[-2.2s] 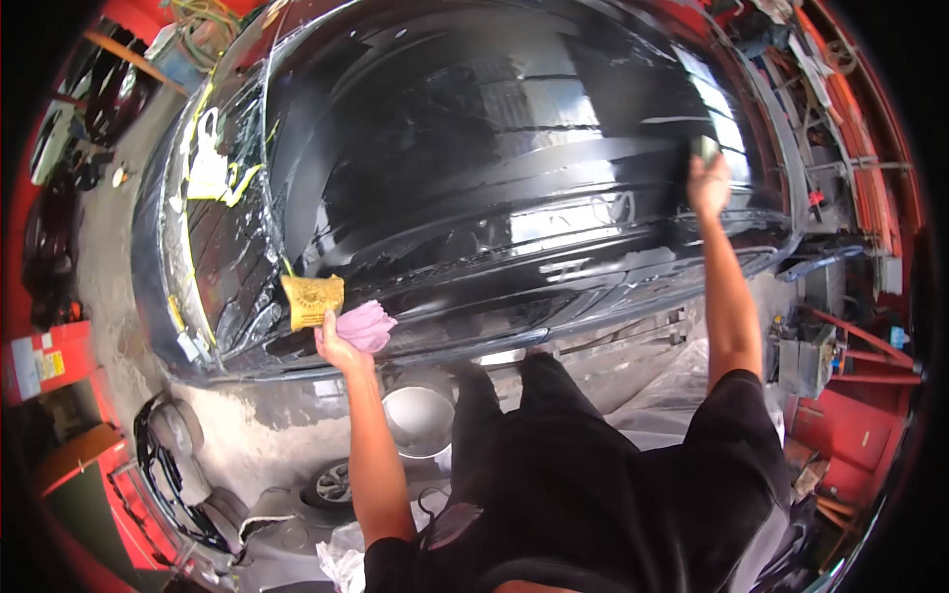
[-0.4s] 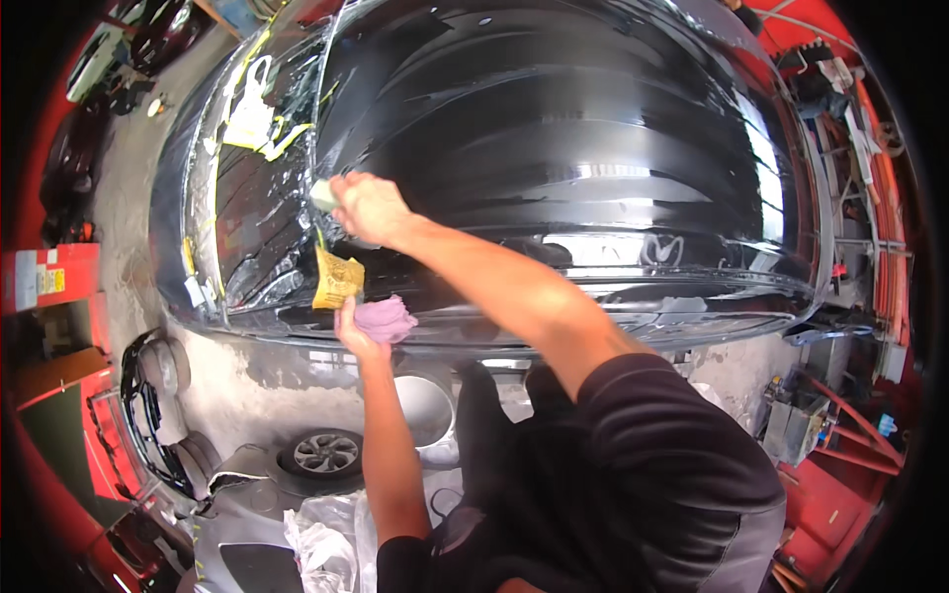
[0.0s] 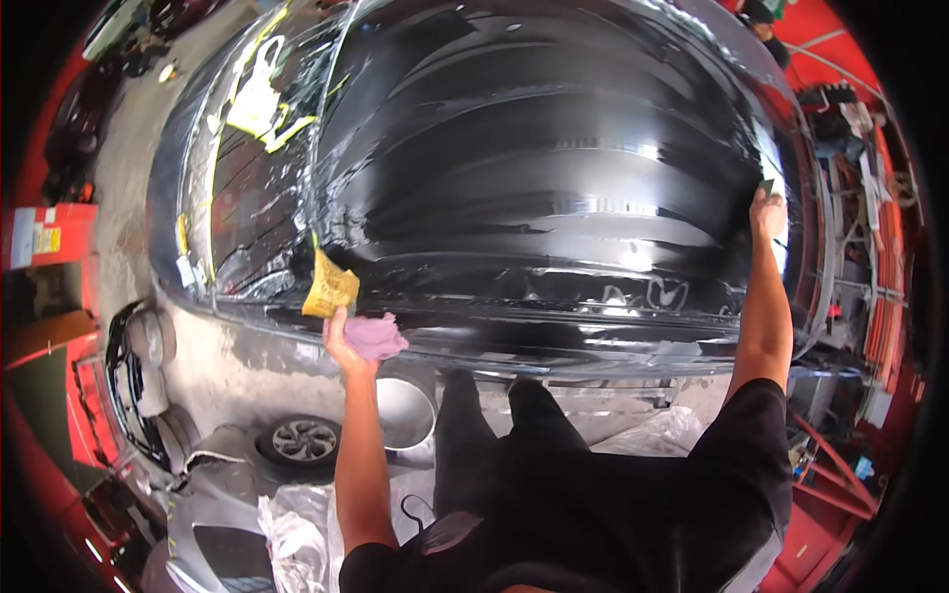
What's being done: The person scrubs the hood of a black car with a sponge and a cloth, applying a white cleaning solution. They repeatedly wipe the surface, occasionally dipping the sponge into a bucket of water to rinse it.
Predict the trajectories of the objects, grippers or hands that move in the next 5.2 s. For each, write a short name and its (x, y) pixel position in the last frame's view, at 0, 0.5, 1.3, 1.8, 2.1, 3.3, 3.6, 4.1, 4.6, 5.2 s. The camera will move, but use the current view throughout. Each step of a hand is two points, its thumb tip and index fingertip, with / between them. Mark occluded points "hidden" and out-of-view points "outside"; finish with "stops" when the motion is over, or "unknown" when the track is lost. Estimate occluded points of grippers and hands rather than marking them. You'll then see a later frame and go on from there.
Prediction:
pale green sponge block: (767, 190) (310, 213) (321, 273) (382, 249) (302, 269) (731, 374) (730, 353) (705, 344) (716, 324) (722, 243)
pink cloth: (375, 337) (395, 326) (349, 344) (337, 432) (338, 407) (588, 346) (655, 292) (646, 279) (616, 298) (652, 237)
yellow printed sandpaper sheet: (329, 286) (339, 281) (279, 330) (291, 428) (288, 394) (629, 301) (699, 265) stops
left hand: (340, 308)/(340, 306) (355, 302)/(357, 297) (307, 336)/(305, 328) (308, 431)/(313, 421) (306, 403)/(307, 392) (587, 304)/(583, 291) (670, 266)/(654, 249) (658, 265)/(631, 218) (620, 268)/(621, 262) outside
right hand: (752, 177)/(765, 186) (333, 221)/(327, 202) (347, 276)/(324, 258) (398, 264)/(394, 241) (330, 284)/(322, 264) (733, 374)/(732, 367) (732, 357)/(731, 346) (706, 349)/(707, 328) (715, 334)/(717, 308) (716, 254)/(739, 234)

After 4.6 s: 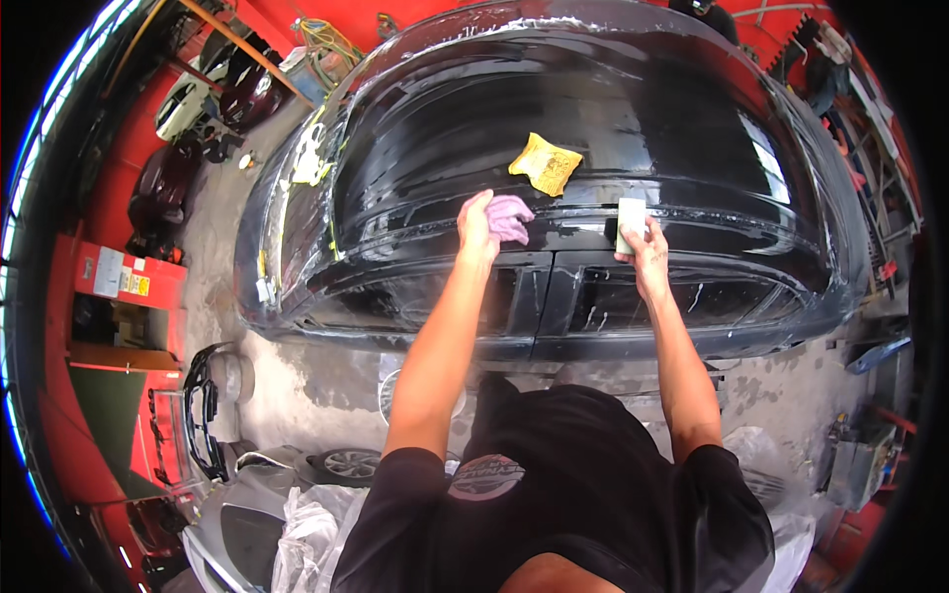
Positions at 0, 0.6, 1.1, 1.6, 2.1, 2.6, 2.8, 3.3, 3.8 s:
pale green sponge block: (632, 224) (612, 157) (625, 159) (625, 162) (627, 165) (644, 156) (608, 157) (594, 138) (428, 173)
pink cloth: (509, 218) (508, 161) stops
left hand: (491, 189)/(498, 188) (535, 477)/(588, 442) (328, 477)/(349, 460) (187, 377)/(221, 395) (294, 465)/(307, 445) (452, 349)/(445, 333) (455, 410)/(450, 407) (483, 428)/(484, 430) (450, 414)/(454, 418)
right hand: (626, 228)/(633, 213) (614, 169)/(623, 142) (623, 174)/(628, 147) (624, 175)/(630, 147) (624, 182)/(632, 152) (640, 162)/(650, 150) (605, 164)/(606, 157) (588, 143)/(594, 135) (437, 182)/(420, 162)

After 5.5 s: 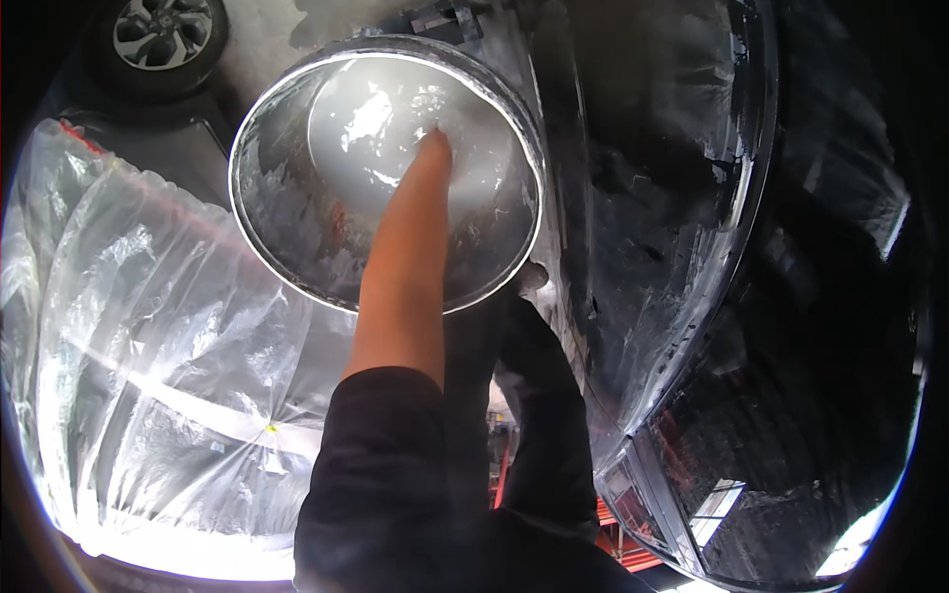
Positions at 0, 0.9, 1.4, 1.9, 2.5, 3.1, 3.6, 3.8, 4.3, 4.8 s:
yellow and dark green sandpaper sheet: hidden hidden hidden (411, 183) (352, 266) outside outside outside (378, 299) hidden
blue-gray sandpaper sheet: hidden hidden hidden hidden (381, 194) outside hidden hidden hidden hidden
left hand: (460, 132)/(452, 121) (440, 173)/(431, 167) (459, 189)/(468, 173) (409, 219)/(407, 168) (318, 271)/(365, 220) outside outside outside (390, 357)/(361, 256) unknown

